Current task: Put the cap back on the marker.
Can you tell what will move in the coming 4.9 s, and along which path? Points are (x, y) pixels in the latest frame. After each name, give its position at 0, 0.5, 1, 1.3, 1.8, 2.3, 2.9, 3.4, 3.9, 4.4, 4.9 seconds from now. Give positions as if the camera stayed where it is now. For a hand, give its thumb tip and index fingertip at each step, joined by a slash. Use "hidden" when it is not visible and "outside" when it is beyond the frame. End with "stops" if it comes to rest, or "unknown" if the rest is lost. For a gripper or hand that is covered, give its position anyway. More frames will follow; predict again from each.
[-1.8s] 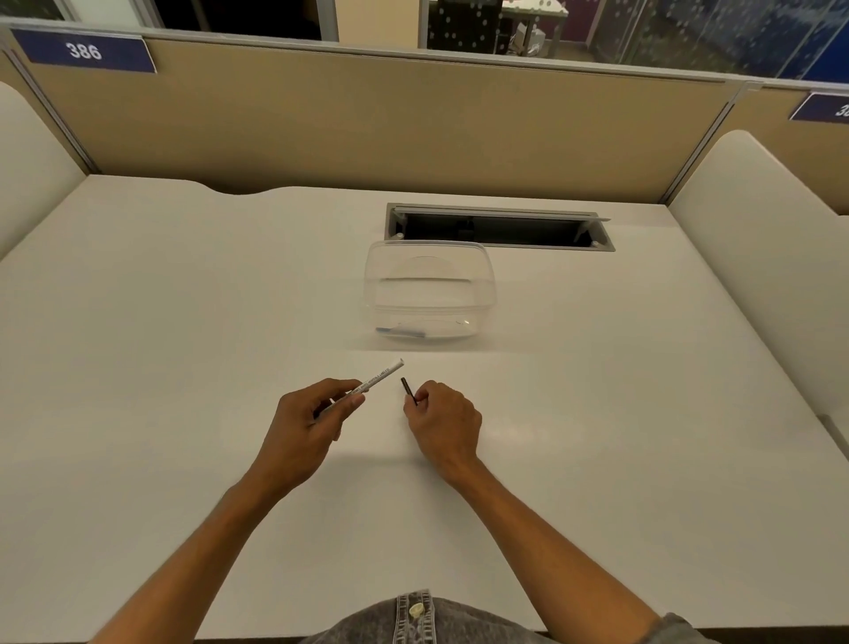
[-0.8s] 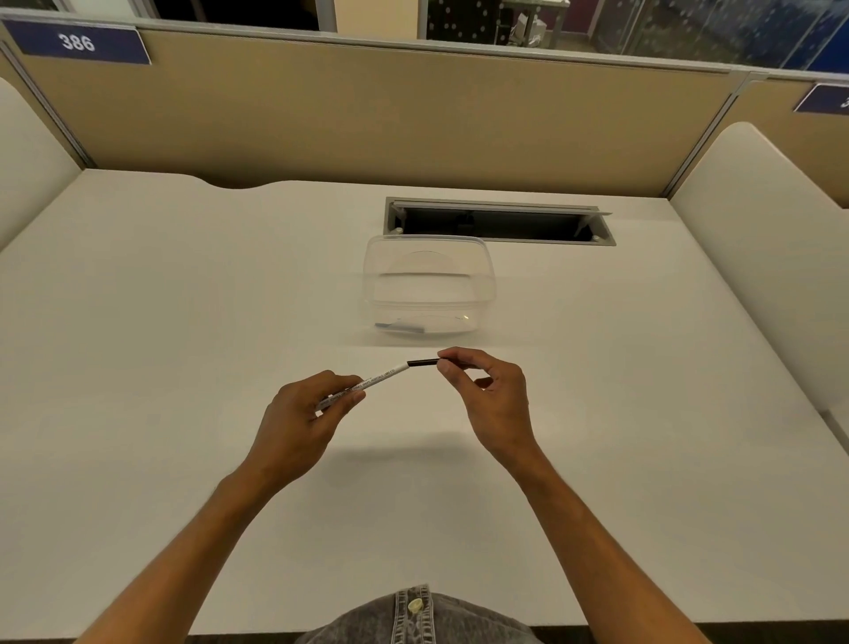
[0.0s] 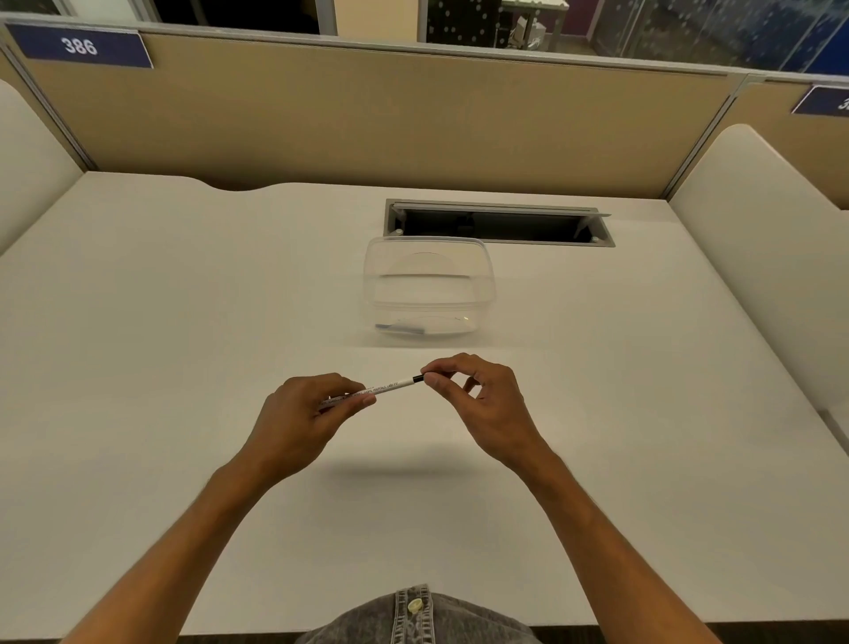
white whiteboard marker: (362, 393) (365, 392) (366, 394) (366, 390) (367, 390) (359, 395) (364, 392) (354, 395) (353, 392) (346, 386) (352, 380)
left hand: (368, 395)/(366, 406) (375, 393)/(371, 401) (388, 394)/(389, 398) (389, 392)/(390, 394) (392, 394)/(390, 395) (394, 396)/(390, 402) (400, 396)/(390, 401) (402, 399)/(392, 407) (402, 394)/(387, 404) (399, 396)/(386, 401) (404, 381)/(389, 393)
right hand: (428, 372)/(422, 372) (430, 375)/(428, 381) (434, 380)/(430, 389) (434, 369)/(434, 407) (431, 381)/(429, 382) (433, 381)/(437, 408) (433, 383)/(430, 388) (430, 381)/(440, 411) (431, 386)/(428, 389) (429, 375)/(446, 418) (431, 373)/(429, 377)

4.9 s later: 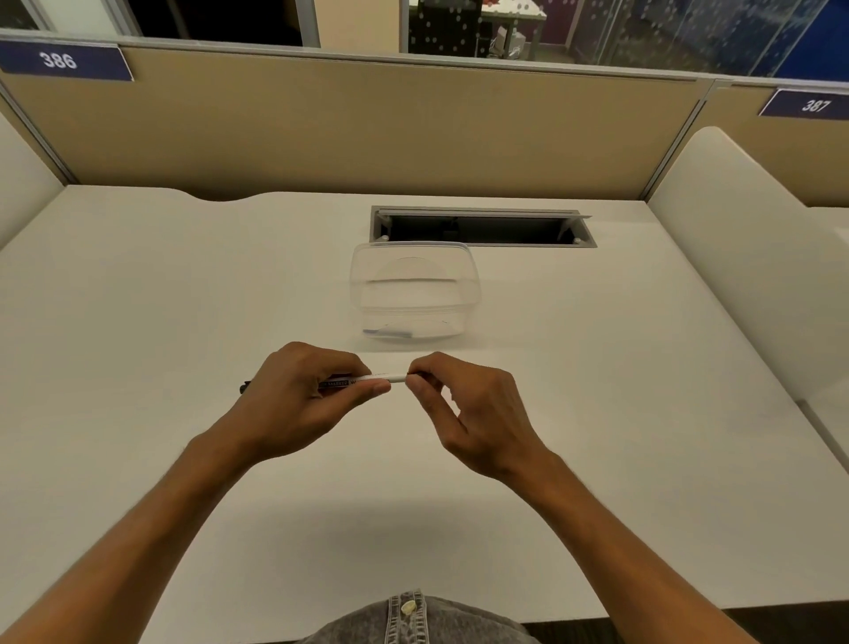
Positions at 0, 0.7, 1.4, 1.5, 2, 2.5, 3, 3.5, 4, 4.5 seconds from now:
white whiteboard marker: (337, 382) (340, 376) (339, 372) (338, 370) (345, 371) (345, 370) (333, 342) (351, 367) (359, 363) (353, 350)
left hand: (388, 381)/(374, 395) (392, 380)/(378, 385) (390, 378)/(390, 377) (390, 377)/(386, 376) (397, 375)/(380, 384) (398, 375)/(395, 379) (391, 359)/(377, 349) (410, 369)/(401, 375) (419, 376)/(413, 372) (413, 367)/(404, 360)
right hand: (415, 373)/(414, 378) (420, 360)/(423, 392) (422, 364)/(427, 384) (422, 360)/(427, 397) (427, 363)/(427, 373) (429, 361)/(435, 383) (431, 339)/(444, 379) (440, 353)/(445, 377) (444, 351)/(460, 385) (448, 341)/(451, 386)

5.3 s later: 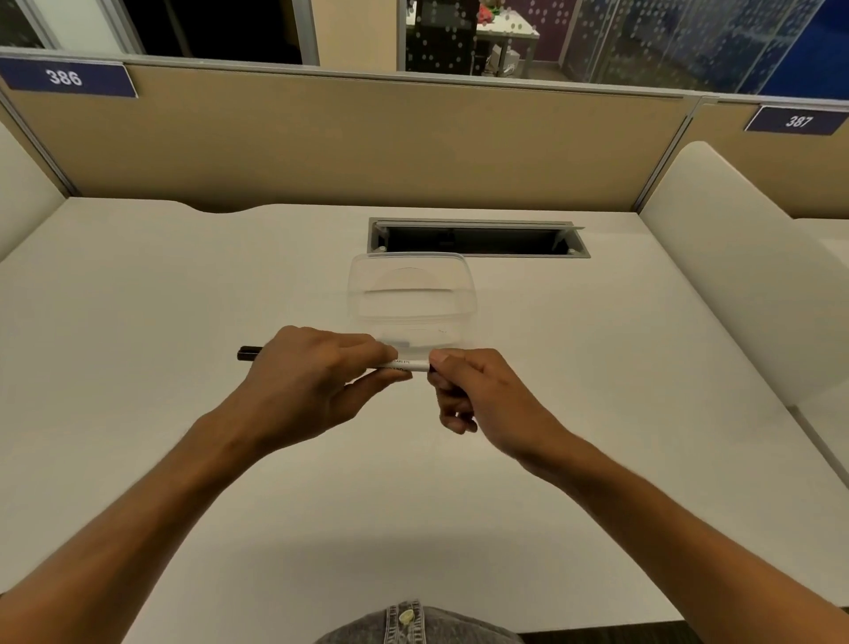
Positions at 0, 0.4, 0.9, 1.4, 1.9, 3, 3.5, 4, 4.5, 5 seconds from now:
white whiteboard marker: (344, 360) (350, 372) (343, 356) (342, 362) (341, 361) (347, 361) (341, 358) (343, 361) (381, 361) (411, 383)
left hand: (402, 378)/(389, 370) (405, 376)/(406, 381) (401, 378)/(395, 364) (399, 376)/(397, 363) (400, 379)/(393, 369) (409, 376)/(399, 371) (402, 374)/(388, 369) (410, 382)/(395, 372) (372, 360)/(384, 362) (391, 377)/(397, 388)
right hand: (434, 348)/(449, 392) (431, 362)/(440, 373) (439, 348)/(445, 387) (433, 355)/(442, 387) (432, 357)/(439, 388) (437, 356)/(444, 375) (436, 347)/(454, 391) (427, 360)/(437, 385) (462, 353)/(459, 360) (435, 385)/(435, 377)

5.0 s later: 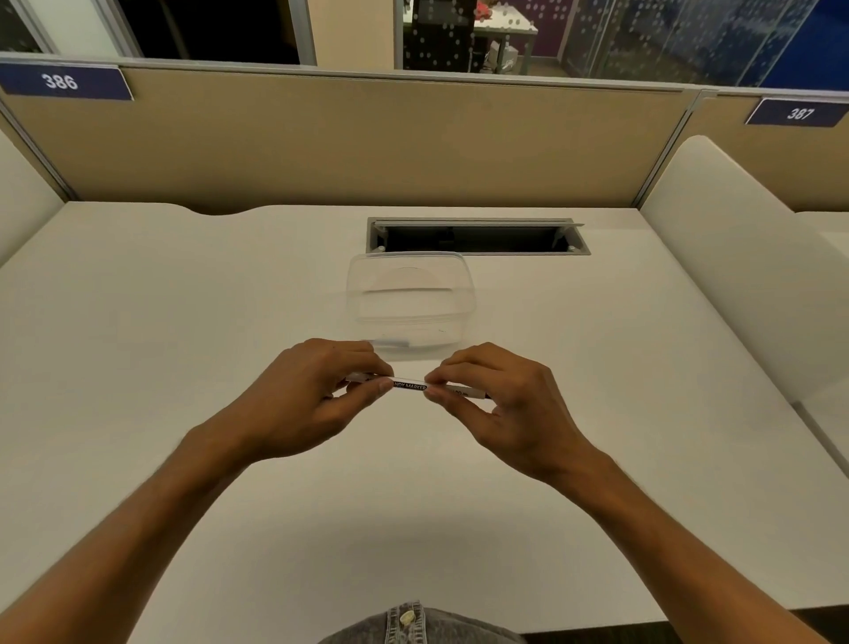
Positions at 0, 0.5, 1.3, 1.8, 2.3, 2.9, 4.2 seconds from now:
white whiteboard marker: (409, 385) (401, 380) (384, 378) (374, 364) (397, 374) (417, 393) (411, 417)
small black marker cap: hidden hidden hidden hidden (482, 377) hidden (416, 468)
left hand: (389, 379)/(395, 390) (380, 377)/(368, 391) (384, 379)/(379, 395) (387, 375)/(378, 380) (365, 370)/(373, 379) (377, 395)/(380, 351) (340, 431)/(328, 393)
right hand: (433, 387)/(433, 378) (466, 372)/(468, 388) (460, 361)/(469, 393) (442, 355)/(444, 382) (449, 380)/(451, 369) (427, 402)/(433, 397) (407, 410)/(421, 424)

